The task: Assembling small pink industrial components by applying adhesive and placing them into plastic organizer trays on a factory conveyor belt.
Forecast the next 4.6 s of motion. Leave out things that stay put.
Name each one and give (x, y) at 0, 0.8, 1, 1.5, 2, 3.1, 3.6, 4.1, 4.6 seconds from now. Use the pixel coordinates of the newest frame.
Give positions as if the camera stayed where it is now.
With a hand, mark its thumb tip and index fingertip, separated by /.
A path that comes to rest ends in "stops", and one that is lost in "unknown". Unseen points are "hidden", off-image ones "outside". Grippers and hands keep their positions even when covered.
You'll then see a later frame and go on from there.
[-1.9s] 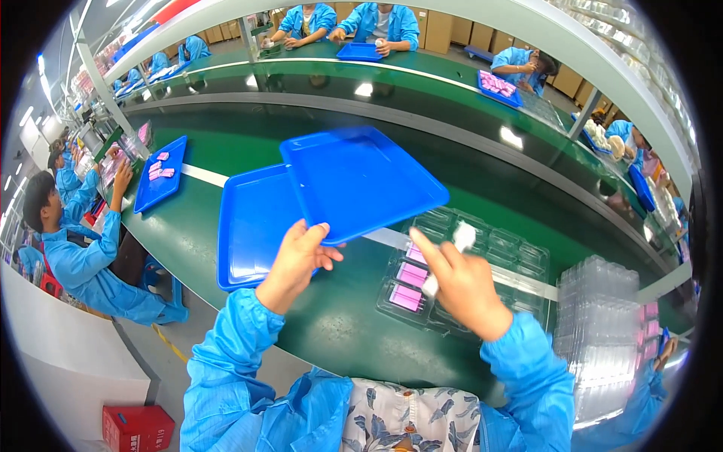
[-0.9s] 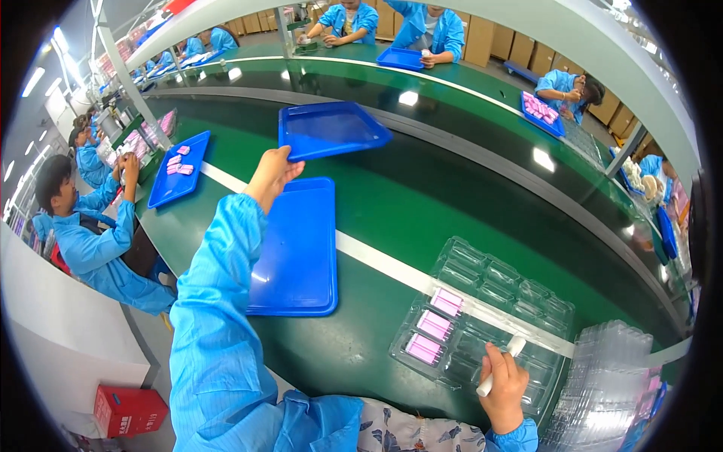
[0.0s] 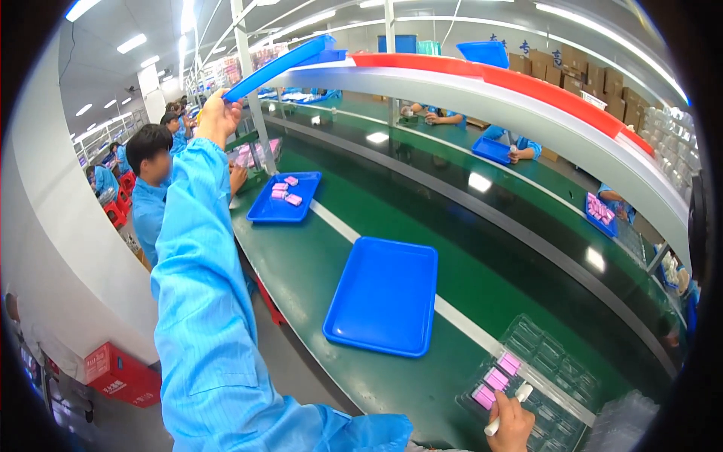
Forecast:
empty blue plastic tray: (279, 68) (311, 71) hidden hidden hidden hidden hidden hidden hidden
blue plastic tray: (384, 295) (384, 295) (384, 295) (398, 293) (401, 294) (298, 222) stops
blue tray with pink components: (285, 198) (285, 198) (285, 198) (285, 198) (285, 198) (252, 279) (382, 327) (431, 327) (432, 329)
white handheld applicator tool: (508, 409) (504, 401) (510, 404) (475, 398) (442, 345) (361, 267) outside outside (538, 443)
pink three-piece component: (294, 200) (294, 200) (294, 200) (294, 200) (294, 200) (258, 266) (387, 309) (437, 307) hidden
pink three-piece component: hidden hidden hidden hidden hidden (232, 273) (359, 315) (418, 333) hidden
pink three-piece component: hidden hidden hidden hidden hidden (243, 258) (373, 301) (419, 315) hidden
pink three-piece component: hidden hidden hidden hidden hidden (225, 260) (347, 295) (394, 323) (390, 321)
left hand: (228, 89)/(237, 93) (313, 82)/(304, 72) (317, 206)/(339, 204) (350, 328)/(360, 316) (279, 229)/(279, 214) (257, 322)/(269, 311) (389, 363)/(402, 353) (467, 328)/(466, 323) (441, 295)/(433, 289)
right hand: (496, 408)/(498, 394) (493, 400)/(494, 387) (500, 405)/(501, 389) (467, 403)/(454, 382) (438, 357)/(428, 340) (354, 275)/(349, 266) outside outside (531, 443)/(532, 437)

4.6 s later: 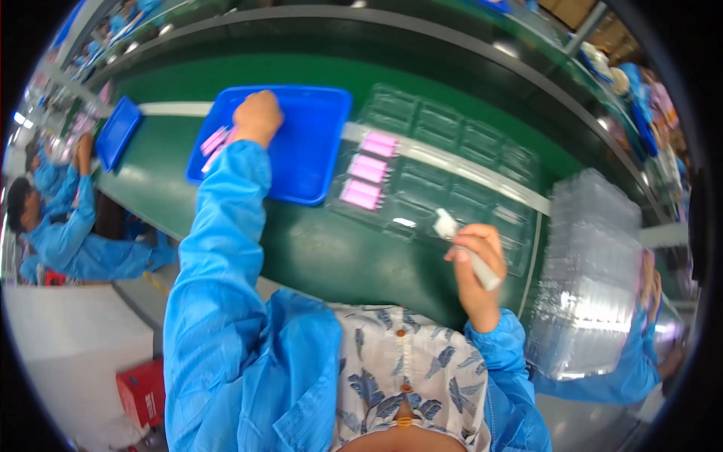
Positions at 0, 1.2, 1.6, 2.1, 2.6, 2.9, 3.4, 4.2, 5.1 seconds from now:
white handheld applicator tool: (469, 250) (435, 269) (426, 261) (415, 263) (411, 277) (407, 274) (413, 276) (398, 286) (402, 287)
left hand: (274, 107)/(264, 106) (372, 262)/(377, 245) (372, 263)/(376, 244) (371, 266)/(378, 249) (375, 261)/(375, 243) (374, 262)/(376, 243) (370, 264)/(372, 248) (369, 269)/(371, 253) (371, 274)/(371, 256)
right hand: (457, 250)/(455, 241) (422, 259)/(427, 270) (412, 250)/(416, 263) (397, 252)/(406, 263) (399, 272)/(403, 273) (394, 268)/(397, 270) (397, 269)/(402, 273) (382, 278)/(389, 281) (387, 280)/(393, 283)

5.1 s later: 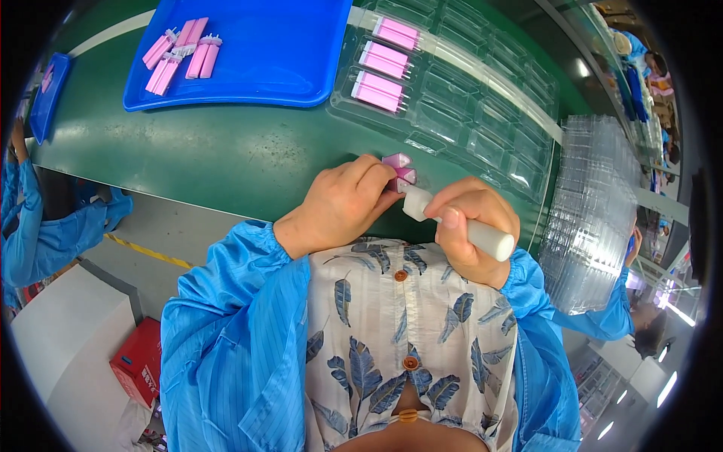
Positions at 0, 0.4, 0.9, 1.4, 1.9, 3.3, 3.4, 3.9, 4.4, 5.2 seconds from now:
white handheld applicator tool: (456, 223) (451, 224) (472, 218) (471, 216) (467, 207) (459, 204) (457, 204) (468, 228) (452, 220) (513, 212)
left hand: (387, 198)/(392, 176) (385, 198)/(393, 177) (388, 197)/(392, 178) (393, 191)/(395, 170) (393, 186)/(402, 165) (392, 187)/(402, 163) (393, 186)/(400, 163) (392, 188)/(392, 168) (389, 193)/(395, 171) (394, 184)/(390, 164)
right hand: (434, 213)/(445, 217) (429, 214)/(441, 219) (453, 204)/(463, 211) (458, 201)/(464, 209) (451, 196)/(459, 205) (440, 187)/(448, 196) (436, 188)/(444, 195) (447, 219)/(452, 218) (429, 213)/(437, 210) (525, 201)/(514, 202)

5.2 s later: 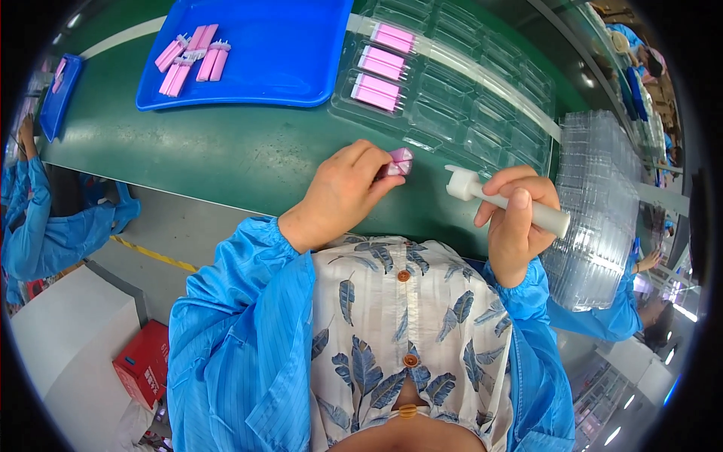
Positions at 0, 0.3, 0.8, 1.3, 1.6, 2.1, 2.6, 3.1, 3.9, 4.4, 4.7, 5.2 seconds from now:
white handheld applicator tool: (507, 201) (506, 209) (450, 211) (472, 194) (479, 185) (470, 170) (480, 209) (508, 210) (472, 200) (474, 219) (468, 210) (464, 225)
pink three-piece component: (214, 62) (214, 62) (214, 62) (214, 62) (214, 62) (214, 62) (228, 56) (427, 165) (413, 176) stops
left hand: (394, 181)/(389, 161) (380, 154)/(389, 135) (378, 150)/(398, 132) unknown
right hand: (518, 189)/(508, 192) (511, 196)/(502, 198) (426, 209)/(430, 190) (456, 183)/(459, 172) (462, 174)/(466, 162) (456, 161)/(460, 150) (465, 196)/(471, 187) (499, 198)/(501, 202) (451, 185)/(463, 195) (458, 207)/(464, 211) (448, 197)/(455, 203) (446, 222)/(453, 217)

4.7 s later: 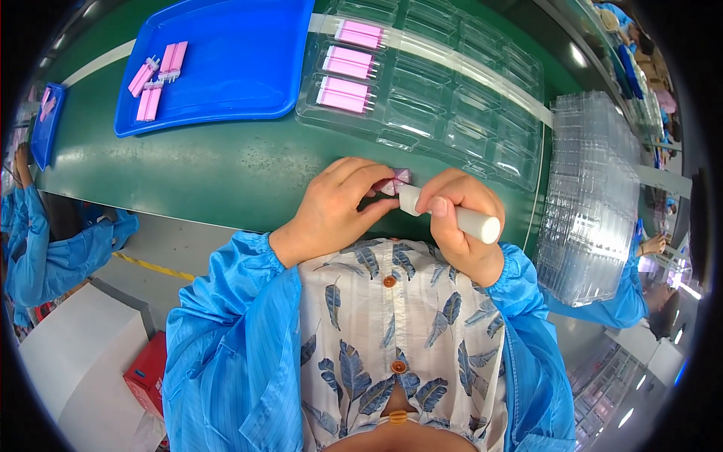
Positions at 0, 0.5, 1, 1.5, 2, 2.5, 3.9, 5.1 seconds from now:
white handheld applicator tool: (447, 214) (444, 230) (482, 226) (476, 209) (465, 210) (471, 215) (450, 243) (480, 217)
pink three-piece component: (393, 182) (393, 183) (391, 156) (368, 3) stops
pink three-piece component: (173, 60) (173, 60) (173, 60) (173, 60) (211, 42) (385, 185) (388, 191) outside
left hand: (387, 199)/(389, 177) (386, 206)/(385, 185) (374, 185)/(382, 157) (339, 8)/outside (214, 43)/(209, 38) (372, 198)/(386, 174) (379, 212)/(383, 189) outside
right hand: (425, 201)/(433, 206) (424, 228)/(431, 222) (471, 231)/(468, 222) (472, 207)/(470, 202) (460, 204)/(458, 203) (460, 197)/(463, 209) (426, 235)/(437, 237) (477, 213)/(474, 211)

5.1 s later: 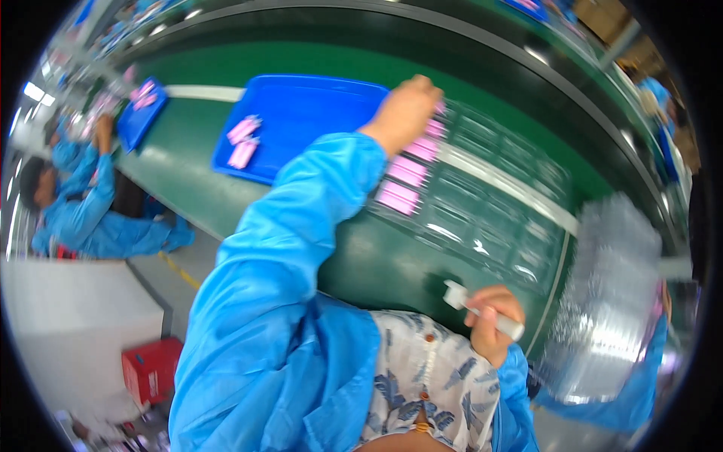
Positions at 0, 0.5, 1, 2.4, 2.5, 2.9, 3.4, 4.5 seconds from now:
white handheld applicator tool: (483, 312) (490, 250) (441, 242) (460, 320) (454, 318) (455, 309) (442, 324) (489, 305)
pink three-piece component: (242, 154) hidden hidden (421, 274) (421, 276) (419, 277) (419, 277) (494, 130)
left hand: (426, 104)/(435, 97) (271, 136)/(268, 134) (283, 127)/(277, 125) (410, 286)/(419, 268) (411, 287)/(418, 269) (412, 291)/(414, 273) (407, 293)/(411, 277) (476, 125)/(486, 115)
right hand: (481, 308)/(480, 307) (498, 244)/(493, 249) (466, 230)/(456, 227) (449, 307)/(453, 314) (441, 307)/(447, 314) (442, 298)/(444, 303) (426, 316)/(432, 315) (482, 301)/(481, 299)

